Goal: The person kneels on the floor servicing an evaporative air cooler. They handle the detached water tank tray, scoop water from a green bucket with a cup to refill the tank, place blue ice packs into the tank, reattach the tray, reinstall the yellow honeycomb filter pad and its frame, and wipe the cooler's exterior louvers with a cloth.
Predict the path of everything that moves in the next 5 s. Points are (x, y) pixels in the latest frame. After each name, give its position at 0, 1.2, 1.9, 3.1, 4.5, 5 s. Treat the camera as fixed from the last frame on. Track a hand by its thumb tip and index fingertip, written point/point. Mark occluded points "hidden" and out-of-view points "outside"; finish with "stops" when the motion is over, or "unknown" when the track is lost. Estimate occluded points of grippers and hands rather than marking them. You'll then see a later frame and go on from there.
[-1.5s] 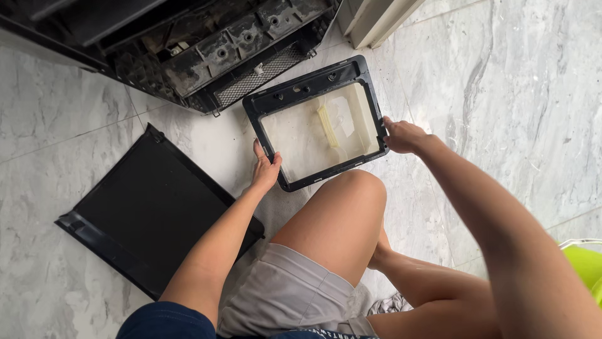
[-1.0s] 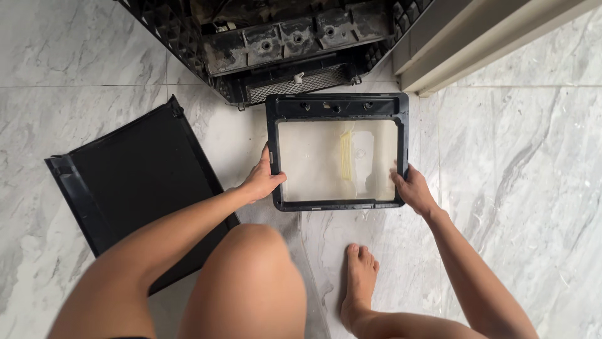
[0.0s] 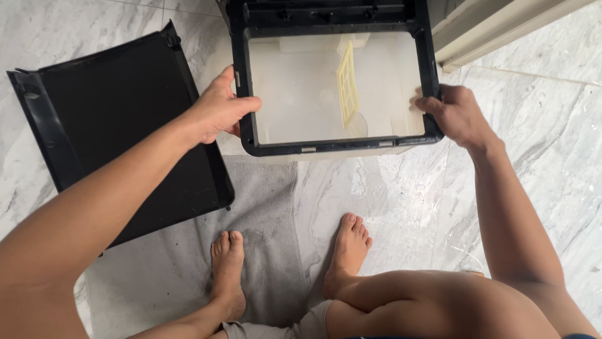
translucent water tank with black rim: (335, 80) (360, 107) (345, 111) (351, 56) (327, 29) (328, 19)
left hand: (259, 106)/(251, 72) (311, 33)/outside (242, 53)/(254, 50) (242, 55)/(224, 7) (214, 32)/outside (239, 79)/outside
right hand: (419, 102)/(419, 102) (434, 122)/(423, 123) (515, 114)/(479, 130) (408, 99)/(393, 102) (375, 84)/(361, 91) (382, 55)/(360, 68)

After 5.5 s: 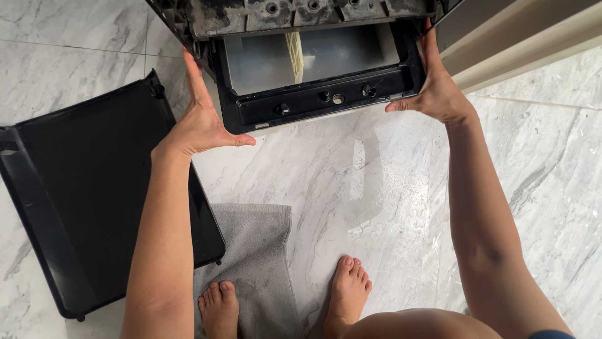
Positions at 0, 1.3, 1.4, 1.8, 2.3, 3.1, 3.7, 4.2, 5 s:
translucent water tank with black rim: (315, 61) (310, 62) (311, 61) (310, 61) (309, 52) (308, 50) (316, 56) (315, 51) (326, 86)
left hand: (255, 143)/(181, 54) (237, 80)/(193, 67) (237, 79)/(191, 66) (239, 74)/(185, 57) (252, 83)/(225, 85) (307, 56)/(287, 38) (297, 32)/(280, 72) (248, 51)/(201, 28) (281, 65)/(276, 31)
right hand: (388, 115)/(433, 18) (385, 67)/(407, 41) (386, 65)/(409, 41) (378, 57)/(416, 41) (386, 70)/(421, 66) (363, 17)/(345, 33) (367, 19)/(350, 75) (278, 123)/(283, 59) (291, 167)/(289, 125)

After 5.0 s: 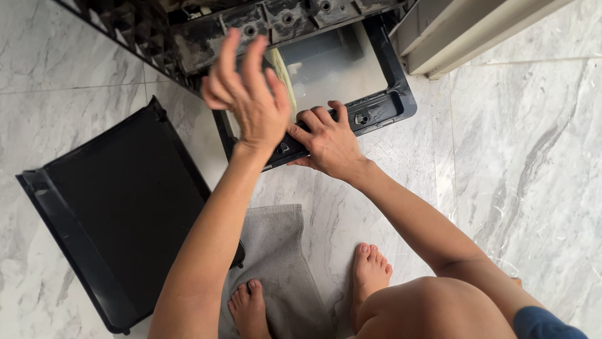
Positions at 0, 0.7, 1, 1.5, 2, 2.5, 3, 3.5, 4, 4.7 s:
translucent water tank with black rim: (315, 83) (304, 78) stops
yellow honeycomb filter pad with frame: hidden outside outside outside outside outside outside outside (482, 233) (402, 178)
blue ice packs: hidden hidden hidden outside outside outside outside outside outside (458, 217)
left hand: (269, 70)/(258, 40) (493, 206)/(531, 207) outside outside outside outside outside outside (451, 206)/(458, 184) (400, 157)/(389, 148)
right hand: (296, 166)/(287, 127) (468, 254)/(490, 240) outside outside outside outside outside outside outside (476, 219)/(470, 208)

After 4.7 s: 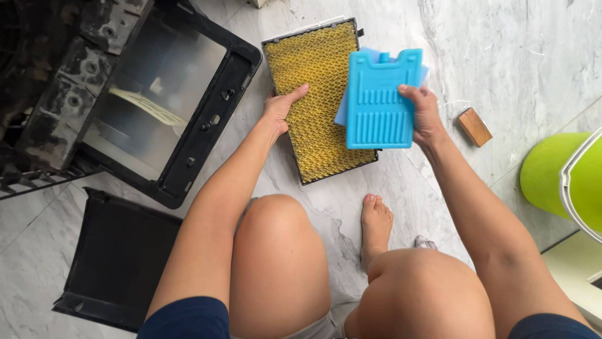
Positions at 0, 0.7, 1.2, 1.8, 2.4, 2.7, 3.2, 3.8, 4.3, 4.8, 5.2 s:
yellow honeycomb filter pad with frame: (320, 102) (302, 97) (311, 93) stops
blue ice packs: (383, 100) (397, 126) (396, 155) stops
green bucket: (569, 179) (569, 179) (569, 179) (569, 179) outside outside (569, 136) (484, 30) (482, 25) (484, 17) (484, 17)
teal plastic cup with lettering: outside outside outside outside outside outside outside outside (439, 59) (419, 26) (435, 20)
left hand: (310, 84)/(301, 79) (292, 107)/(259, 76) (352, 150)/(371, 140) (358, 156)/(379, 122) (530, 140)/(528, 121) (573, 161)/(590, 120) (500, 99)/(496, 72) (398, 8)/outside (401, 13)/outside (388, 53)/(378, 17) (324, 85)/(327, 54)
right hand: (401, 88)/(397, 80) (418, 123)/(404, 117) (410, 150)/(406, 144) (394, 138)/(410, 128) (573, 169)/(600, 164) (549, 174)/(569, 166) (485, 126)/(505, 114) (389, 52)/(401, 31) (450, 51)/(439, 17) (405, 44)/(412, 15) (459, 15)/(444, 5)

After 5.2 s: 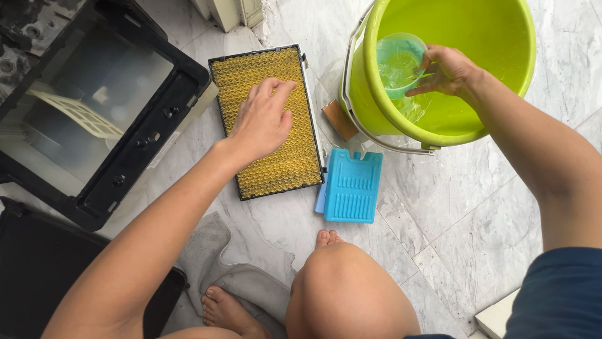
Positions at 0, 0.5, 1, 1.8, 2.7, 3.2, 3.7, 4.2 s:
translucent water tank with black rim: (94, 108) (94, 108) (106, 111) (102, 116) (99, 121) (96, 123) (97, 111) (97, 111)
teal plastic cup with lettering: (399, 66) outside outside (142, 16) (115, 35) (92, 49) (430, 29) (387, 89)
left hand: (285, 113)/(290, 84) (255, 64)/(250, 27) (217, 96)/(173, 64) (206, 117)/(169, 76) (219, 107)/(175, 68) (202, 100)/(173, 73) (362, 23)/outside (359, 45)/(359, 10)
right hand: (418, 64)/(407, 53) outside (258, 1)/outside (199, 20)/outside (188, 73)/(151, 12) (184, 79)/(147, 29) (466, 28)/(481, 9) (380, 100)/(376, 70)

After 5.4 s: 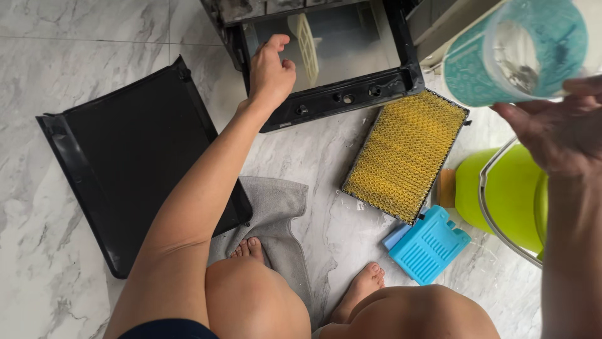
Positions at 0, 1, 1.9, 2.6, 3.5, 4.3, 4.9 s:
teal plastic cup with lettering: (517, 52) (422, 30) (421, 29) (543, 170) (558, 169) (472, 45) (425, 33)
left hand: (285, 62)/(284, 39) (291, 60)/(282, 34) (290, 59)/(290, 39) (508, 178)/(544, 140) (470, 153)/(496, 116) (325, 86)/(324, 43) (320, 86)/(327, 49)
right hand: (567, 80)/(534, 56) (414, 60)/(458, 13) (400, 70)/(427, 38) (529, 197)/(536, 161) (592, 186)/(583, 170) (502, 70)/(518, 43) (399, 61)/(437, 23)

